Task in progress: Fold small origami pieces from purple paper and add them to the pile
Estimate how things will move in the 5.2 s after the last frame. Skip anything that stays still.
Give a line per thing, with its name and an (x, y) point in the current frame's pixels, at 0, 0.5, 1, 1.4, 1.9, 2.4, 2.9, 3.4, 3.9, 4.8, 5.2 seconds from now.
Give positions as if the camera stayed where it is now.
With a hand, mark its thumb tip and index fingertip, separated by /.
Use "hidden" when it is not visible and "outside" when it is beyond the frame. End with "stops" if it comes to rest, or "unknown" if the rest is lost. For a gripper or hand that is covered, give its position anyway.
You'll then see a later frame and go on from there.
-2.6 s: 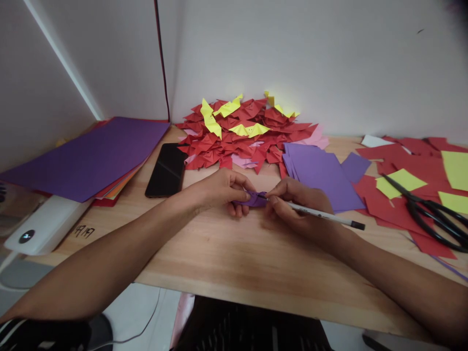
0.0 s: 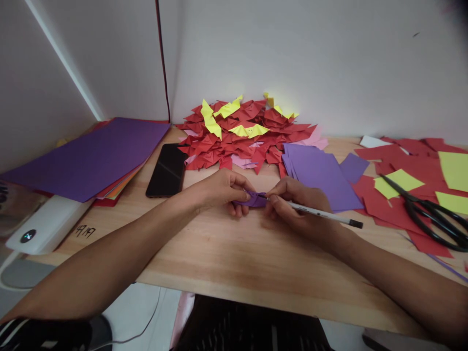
small folded purple origami piece: (255, 200) (256, 200) (256, 199) (255, 200) (255, 200) (262, 197) (263, 183) (239, 122) (234, 121) (230, 125) (230, 125)
white pen with black cap: (314, 212) (314, 211) (319, 213) (313, 213) (311, 212) (310, 203) (327, 196) (325, 201) (325, 204) (402, 163) (400, 169)
left hand: (256, 200)/(256, 200) (254, 201)/(256, 200) (256, 200)/(255, 200) (256, 201)/(255, 201) (257, 201)/(256, 201) (264, 198)/(259, 198) (259, 181)/(252, 184) (225, 119)/(226, 120) (221, 116)/(219, 116) (257, 186)/(260, 190) (258, 189)/(262, 194)
right hand: (272, 199)/(272, 202) (272, 200)/(272, 203) (273, 198)/(273, 201) (270, 199)/(269, 201) (269, 200)/(268, 201) (272, 188)/(269, 182) (288, 172)/(285, 172) (289, 175)/(281, 176) (291, 178)/(280, 182) (397, 149)/(368, 151) (350, 162)/(342, 163)

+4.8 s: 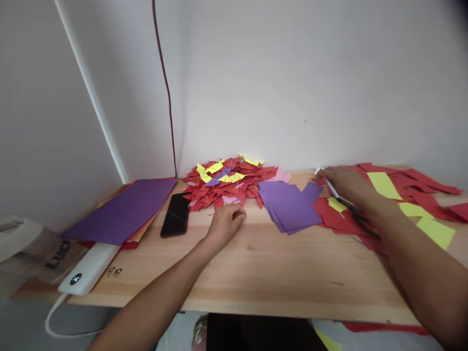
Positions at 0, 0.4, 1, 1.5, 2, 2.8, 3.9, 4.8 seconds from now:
white pen with black cap: (331, 187) (331, 191) (331, 198) stops
purple paper sheet: (292, 206) (292, 206) (283, 202) (289, 199) (289, 199) (266, 200) (261, 209) (260, 216)
left hand: (242, 217)/(245, 220) (244, 219)/(247, 222) (244, 219)/(247, 223) (244, 219)/(247, 222) (243, 219)/(247, 223) (251, 211)/(245, 192) (241, 203)/(240, 200) (234, 192)/(241, 207)
right hand: (328, 178)/(316, 181) (303, 191)/(302, 191) (294, 216)/(289, 213) (293, 212)/(288, 215) (284, 225)/(285, 214) (288, 186)/(291, 196) (275, 192)/(289, 203) (272, 198)/(289, 206)

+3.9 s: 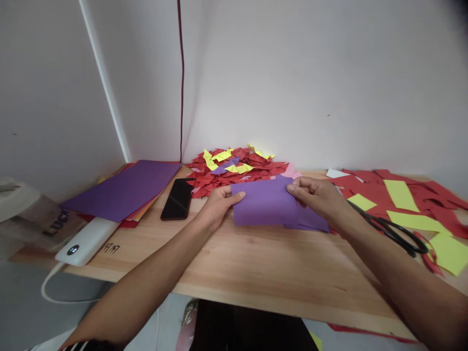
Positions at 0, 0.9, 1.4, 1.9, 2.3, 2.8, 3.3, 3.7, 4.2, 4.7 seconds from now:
purple paper sheet: (268, 203) (267, 210) (264, 212) (251, 189) (237, 213) (239, 218) (243, 214) (246, 221) (246, 222) (249, 224)
left hand: (248, 194)/(247, 191) (243, 182)/(247, 198) (252, 206)/(244, 212) (243, 198)/(241, 196) (225, 223)/(214, 233) (242, 241)/(240, 241) (241, 225)/(237, 229) (241, 232)/(243, 224) (241, 232)/(246, 229) (242, 233)/(247, 227)
right hand: (286, 187)/(300, 200) (282, 193)/(298, 204) (280, 193)/(277, 185) (269, 210)/(262, 212) (266, 224)/(256, 227) (261, 225)/(261, 231) (260, 213)/(265, 220) (261, 216)/(266, 224) (262, 217)/(266, 223) (268, 216)/(275, 226)

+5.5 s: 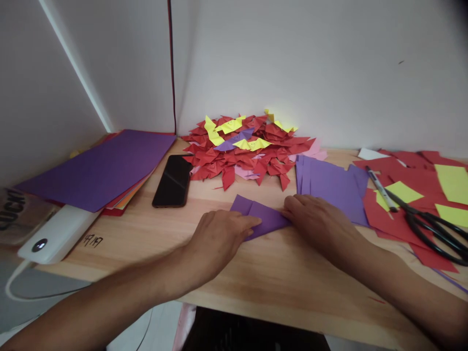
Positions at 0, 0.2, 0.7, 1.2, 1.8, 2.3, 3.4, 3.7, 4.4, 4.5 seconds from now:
purple paper sheet: (258, 215) (258, 216) (257, 216) (259, 214) (257, 214) (258, 214) (253, 218) (252, 219) (247, 222) (247, 222)
left hand: (251, 230)/(261, 224) (249, 230)/(262, 225) (245, 231)/(262, 226) (248, 232)/(259, 227) (244, 231)/(259, 226) (243, 229)/(259, 225) (244, 235)/(256, 227) (245, 240)/(254, 231) (267, 273)/(264, 237) (259, 274)/(256, 238)
right hand: (285, 211)/(291, 219) (286, 211)/(291, 219) (295, 204)/(296, 212) (281, 268)/(260, 242) (279, 265)/(264, 236) (297, 254)/(290, 220) (277, 243)/(277, 219) (276, 246)/(275, 217) (278, 247)/(280, 220) (279, 247)/(283, 220)

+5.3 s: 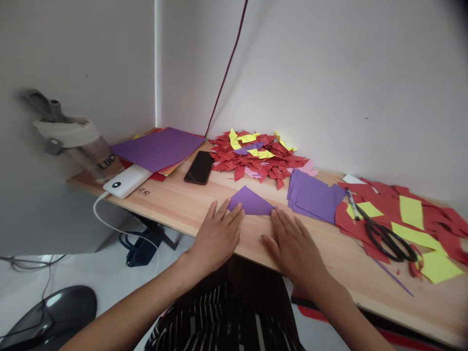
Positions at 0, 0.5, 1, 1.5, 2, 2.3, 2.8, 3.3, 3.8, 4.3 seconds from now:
purple paper sheet: (249, 203) (251, 202) (245, 201) (242, 201) (246, 203) (250, 206) (252, 218) (249, 215) (246, 229) (249, 216)
left hand: (240, 229)/(246, 213) (238, 231)/(243, 212) (235, 229)/(241, 216) (235, 229)/(241, 215) (235, 229)/(241, 216) (233, 223)/(239, 211) (245, 232)/(244, 213) (241, 244)/(244, 235) (252, 271)/(247, 243) (247, 263)/(246, 242)
right hand: (264, 235)/(271, 213) (240, 231)/(239, 208) (250, 217)/(255, 199) (245, 213)/(252, 195) (256, 231)/(260, 211) (261, 243)/(267, 223) (242, 266)/(239, 242) (247, 235)/(239, 224) (239, 212)/(237, 203) (247, 242)/(239, 228)

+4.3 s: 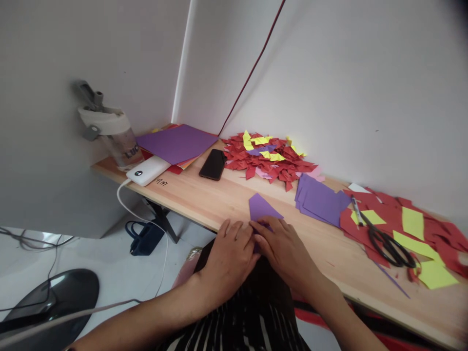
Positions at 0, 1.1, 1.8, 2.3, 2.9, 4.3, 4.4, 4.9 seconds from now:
purple paper sheet: (261, 212) (274, 209) (265, 209) (268, 208) (274, 210) (280, 212) (279, 212) (274, 211)
left hand: (258, 253)/(257, 235) (248, 218)/(253, 209) (248, 220)/(250, 214) (246, 222)/(248, 216) (242, 225)/(246, 216) (249, 231)/(257, 217) (248, 232)/(258, 216) (247, 233)/(255, 223)
right hand: (258, 234)/(250, 222) (252, 225)/(250, 208) (262, 215)/(266, 199) (260, 220)/(259, 205) (244, 233)/(241, 214) (257, 226)/(256, 208) (253, 230)/(251, 211) (261, 225)/(263, 209)

